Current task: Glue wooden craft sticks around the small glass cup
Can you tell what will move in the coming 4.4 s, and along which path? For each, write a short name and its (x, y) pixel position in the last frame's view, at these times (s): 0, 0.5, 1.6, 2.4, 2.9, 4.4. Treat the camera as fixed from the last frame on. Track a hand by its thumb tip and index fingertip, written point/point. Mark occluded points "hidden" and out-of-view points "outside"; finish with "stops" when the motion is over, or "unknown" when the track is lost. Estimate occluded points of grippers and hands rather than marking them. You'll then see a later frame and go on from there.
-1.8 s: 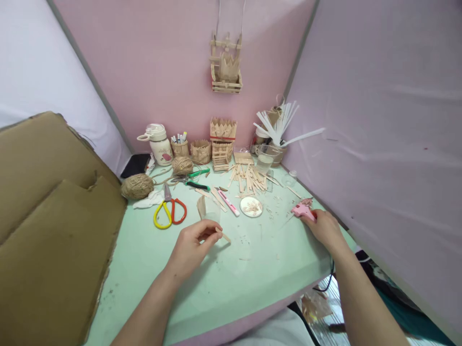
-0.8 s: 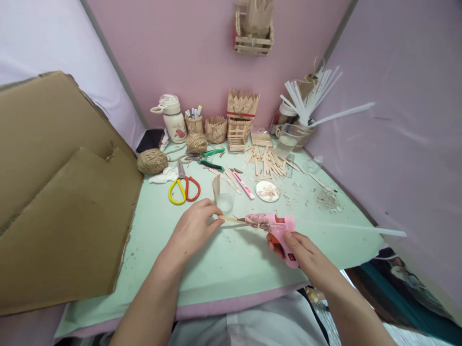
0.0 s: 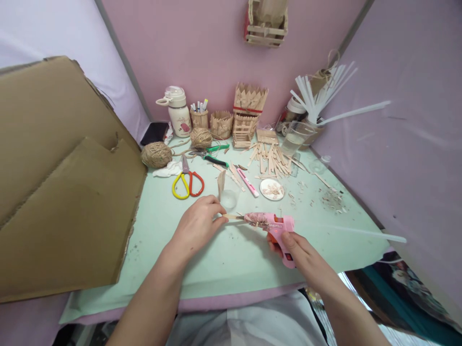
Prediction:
pink hot glue gun: (277, 229) (279, 229) (289, 230) (333, 199) (333, 208) (333, 208)
wooden craft stick: (235, 217) (235, 218) (236, 218) (240, 216) (236, 214) (240, 207)
left hand: (225, 215)/(227, 217) (224, 216)/(227, 217) (224, 215)/(226, 218) (227, 214)/(228, 215) (230, 213)/(228, 216) (229, 188)/(235, 192)
right hand: (278, 229)/(269, 246) (279, 228)/(274, 248) (288, 230)/(287, 251) (331, 204)/(336, 207) (250, 221)/(243, 215) (251, 203)/(245, 203)

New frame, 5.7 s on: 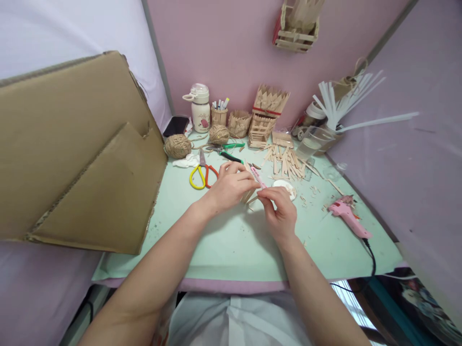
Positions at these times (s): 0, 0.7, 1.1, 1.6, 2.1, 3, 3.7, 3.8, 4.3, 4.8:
left hand: (252, 185)/(259, 188) (253, 187)/(258, 184) (253, 189)/(258, 183) (254, 188)/(259, 183) (254, 199)/(253, 162) (251, 202)/(252, 178) (249, 203)/(253, 178) (249, 203)/(253, 178) (250, 203)/(253, 178) (248, 200)/(250, 175)
right hand: (263, 195)/(257, 196) (262, 193)/(256, 188) (261, 192)/(255, 188) (261, 193)/(254, 187) (259, 196)/(266, 178) (251, 200)/(256, 183) (253, 198)/(256, 185) stops

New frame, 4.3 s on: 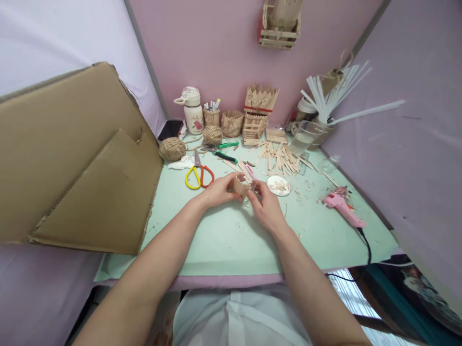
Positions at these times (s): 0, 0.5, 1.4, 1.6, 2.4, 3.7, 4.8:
small glass cup with craft sticks: (244, 188) (243, 186) (244, 182) (244, 184) (245, 176) (245, 182) (244, 186)
left hand: (243, 200)/(246, 176) (242, 197)/(243, 173) (237, 189)/(239, 187) (238, 190)/(242, 183) (255, 189)/(236, 156) (253, 194)/(241, 168) (236, 176)/(234, 166)
right hand: (247, 191)/(250, 183) (247, 193)/(249, 180) (248, 197)/(253, 184) (260, 200)/(262, 188) (295, 158)/(299, 157) (295, 160)/(300, 157) (299, 162)/(298, 169)

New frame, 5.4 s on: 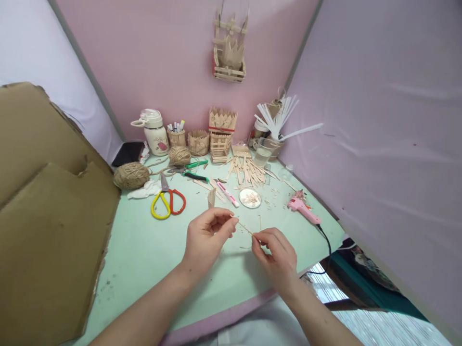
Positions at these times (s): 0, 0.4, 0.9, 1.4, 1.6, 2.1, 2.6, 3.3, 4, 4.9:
pink hot glue gun: (301, 208) (301, 208) (299, 205) (278, 227) (261, 244) (249, 248) (247, 247) (247, 247) (250, 247) (253, 247)
wooden craft stick: (245, 228) (241, 225) (217, 233) (209, 235) stops
left hand: (236, 219)/(233, 219) (232, 218)/(231, 219) (215, 229)/(215, 230) (201, 231)/(201, 233) stops
right hand: (258, 237)/(253, 240) (276, 224)/(275, 221) (298, 207)/(302, 205) unknown

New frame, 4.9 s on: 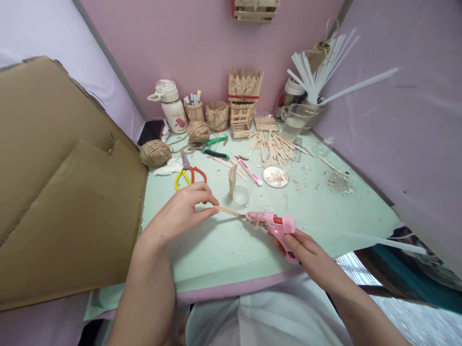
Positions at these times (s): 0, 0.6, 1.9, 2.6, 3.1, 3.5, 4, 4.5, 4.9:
pink hot glue gun: (278, 228) (345, 191) (351, 198) stops
small glass cup with craft sticks: (239, 187) (239, 187) (239, 187) (238, 197) (240, 198) stops
wooden craft stick: (230, 211) (231, 212) (245, 205) (246, 211) (241, 211) (240, 211) (240, 209) (239, 202) (240, 202)
left hand: (218, 208)/(220, 209) (219, 206)/(222, 207) (229, 196)/(228, 161) (240, 207)/(246, 168) (238, 207)/(244, 169) (236, 211)/(244, 178) (239, 211)/(244, 179) (239, 211)/(243, 182) (239, 211)/(244, 185)
right hand: (279, 230)/(279, 248) (342, 193)/(343, 198) (263, 201)/(259, 202) (260, 209)/(254, 210) (253, 208)/(247, 209) (251, 208)/(243, 207) (249, 204)/(241, 201) (249, 201)/(239, 193) (248, 201)/(239, 192)

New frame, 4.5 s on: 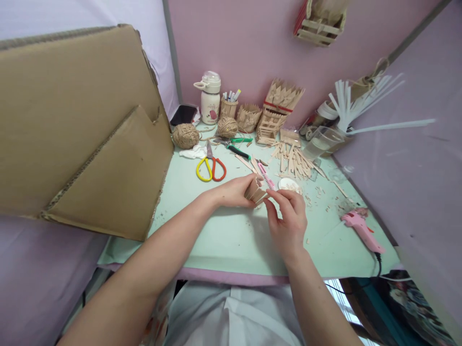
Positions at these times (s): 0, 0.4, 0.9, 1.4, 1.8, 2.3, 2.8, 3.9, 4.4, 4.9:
small glass cup with craft sticks: (258, 194) (258, 194) (257, 194) (257, 194) (258, 193) (262, 198) (258, 197) (259, 185) (256, 182) (258, 186)
left hand: (255, 207)/(264, 182) (255, 207)/(264, 185) (256, 206)/(264, 185) (256, 204)/(264, 185) (255, 209)/(262, 179) (258, 210)/(267, 187) (258, 208)/(264, 188) (266, 201)/(258, 166) (274, 195)/(266, 174) (273, 202)/(274, 176)
right hand: (270, 200)/(266, 189) (269, 200)/(265, 188) (270, 199)/(265, 189) (270, 199)/(266, 187) (267, 202)/(274, 185) (266, 202)/(285, 181) (265, 198)/(268, 200) (265, 200)/(265, 187) (266, 199)/(265, 190) (271, 202)/(271, 196)

